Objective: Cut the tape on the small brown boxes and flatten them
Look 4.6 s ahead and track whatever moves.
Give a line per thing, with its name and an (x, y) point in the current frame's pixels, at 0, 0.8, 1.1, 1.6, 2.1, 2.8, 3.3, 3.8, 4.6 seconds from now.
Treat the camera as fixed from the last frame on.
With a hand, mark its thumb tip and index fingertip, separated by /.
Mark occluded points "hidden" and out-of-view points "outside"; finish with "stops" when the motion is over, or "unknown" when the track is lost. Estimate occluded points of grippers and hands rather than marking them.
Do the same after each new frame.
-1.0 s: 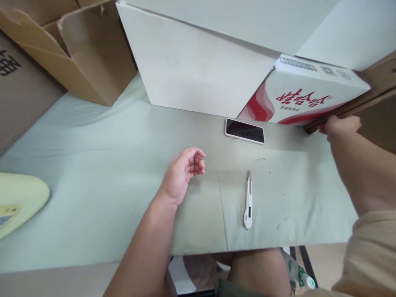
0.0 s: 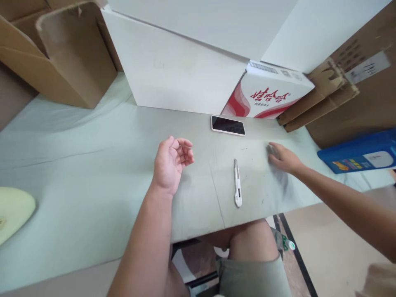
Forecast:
small brown taped box: (62, 58) (23, 64) (37, 74) (205, 193) (200, 192) (199, 194) (178, 178) (218, 162) (190, 207)
left hand: (173, 133)/(189, 147) (88, 148)/(109, 158) (61, 162)/(83, 167) (48, 161)/(83, 144) (127, 157)/(156, 160) (158, 152)/(167, 148) (113, 148)/(119, 141) unknown

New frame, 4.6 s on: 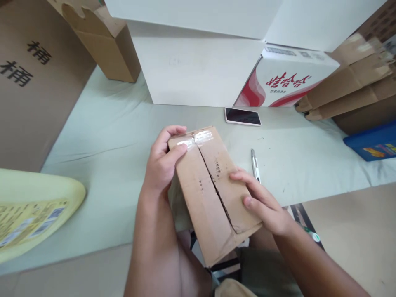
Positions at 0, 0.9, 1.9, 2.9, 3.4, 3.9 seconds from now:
white utility knife: (255, 167) (266, 156) (216, 173) (221, 168) (220, 170) (219, 173)
left hand: (188, 145)/(185, 134) (189, 146)/(185, 136) (189, 147)/(186, 138) (189, 146)/(184, 139) (185, 144)/(178, 130) (185, 143)/(182, 136)
right hand: (241, 198)/(227, 178) (268, 177)/(266, 162) (226, 190)/(216, 190) (235, 187)/(226, 191) (233, 192)/(225, 197) (232, 190)/(207, 163)

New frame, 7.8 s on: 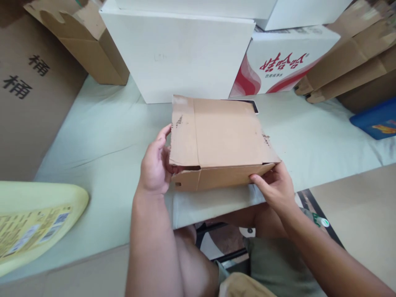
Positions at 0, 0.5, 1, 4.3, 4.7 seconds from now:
small brown taped box: (222, 142) (226, 172) (218, 164) (348, 56) (348, 51)
left hand: (165, 135)/(174, 126) (195, 148)/(190, 147) (179, 143)/(173, 145) (190, 116)/(193, 120) (183, 117)/(186, 120)
right hand: (251, 172)/(259, 158) (284, 160)/(267, 158) (292, 160)/(280, 164) (329, 78)/(334, 67) (335, 79)/(347, 61)

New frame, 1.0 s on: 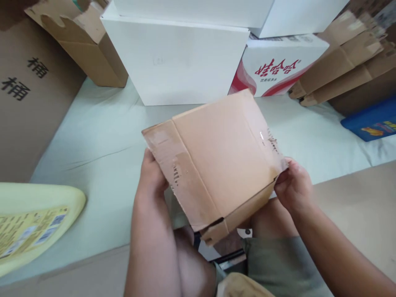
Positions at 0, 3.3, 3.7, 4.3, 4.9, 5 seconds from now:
small brown taped box: (213, 165) (337, 63) (337, 58) (335, 68) (333, 80) (333, 80)
left hand: (176, 144)/(170, 147) (187, 119)/(191, 123) (180, 120)/(184, 123) (180, 119)/(184, 123) (134, 134)/(142, 137) (124, 138)/(133, 141)
right hand: (285, 160)/(274, 165) (320, 83)/(324, 72) (326, 84)/(336, 67) unknown

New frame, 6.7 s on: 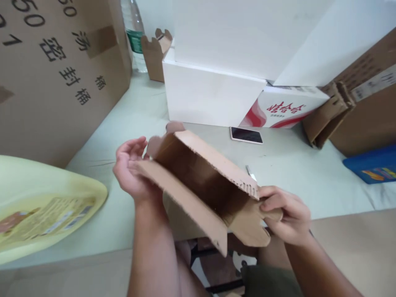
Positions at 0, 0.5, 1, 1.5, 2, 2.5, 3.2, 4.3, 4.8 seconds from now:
small brown box with torn surface: (204, 188) (235, 173) (273, 180) (270, 175) (270, 174) (269, 175) (269, 178) (251, 137) (263, 167)
left hand: (126, 150)/(137, 144) (185, 152)/(207, 155) (253, 157)/(248, 162) (251, 156)/(240, 151) (250, 158)/(245, 152) (248, 157)/(249, 158) (243, 164)/(246, 155) (223, 151)/(233, 162) (252, 188)/(244, 203)
right hand: (261, 204)/(266, 214) (269, 177)/(273, 162) (304, 184)/(297, 170) (316, 188)/(296, 174) (309, 186)/(296, 177) (308, 191)/(297, 175) (315, 186)/(297, 176) (293, 186)/(270, 163) (312, 184)/(294, 172)

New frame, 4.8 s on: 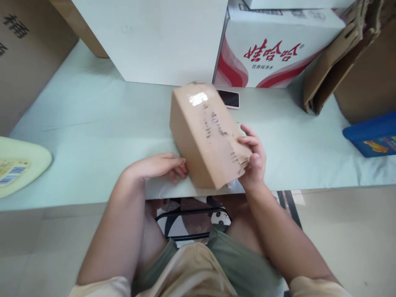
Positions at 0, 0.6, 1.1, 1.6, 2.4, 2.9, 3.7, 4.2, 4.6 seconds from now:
small brown box with torn surface: (207, 136) (191, 145) (190, 145) (192, 147) (187, 156) (187, 158) (179, 133) (190, 131) (199, 138)
left hand: (192, 159)/(186, 175) (171, 133)/(169, 111) (167, 130)/(169, 106) (175, 133)/(183, 113) (182, 142)/(181, 125) (176, 136)/(179, 126) (143, 116)/(155, 113) (153, 120)/(161, 123) (185, 154)/(181, 159)
right hand: (249, 156)/(236, 142) (237, 157)/(219, 154) (228, 160)/(218, 156) (224, 165)/(216, 157) (222, 175)/(210, 169) (225, 175)/(211, 166) (221, 185)/(228, 144) (226, 143)/(234, 132) (228, 146)/(222, 130)

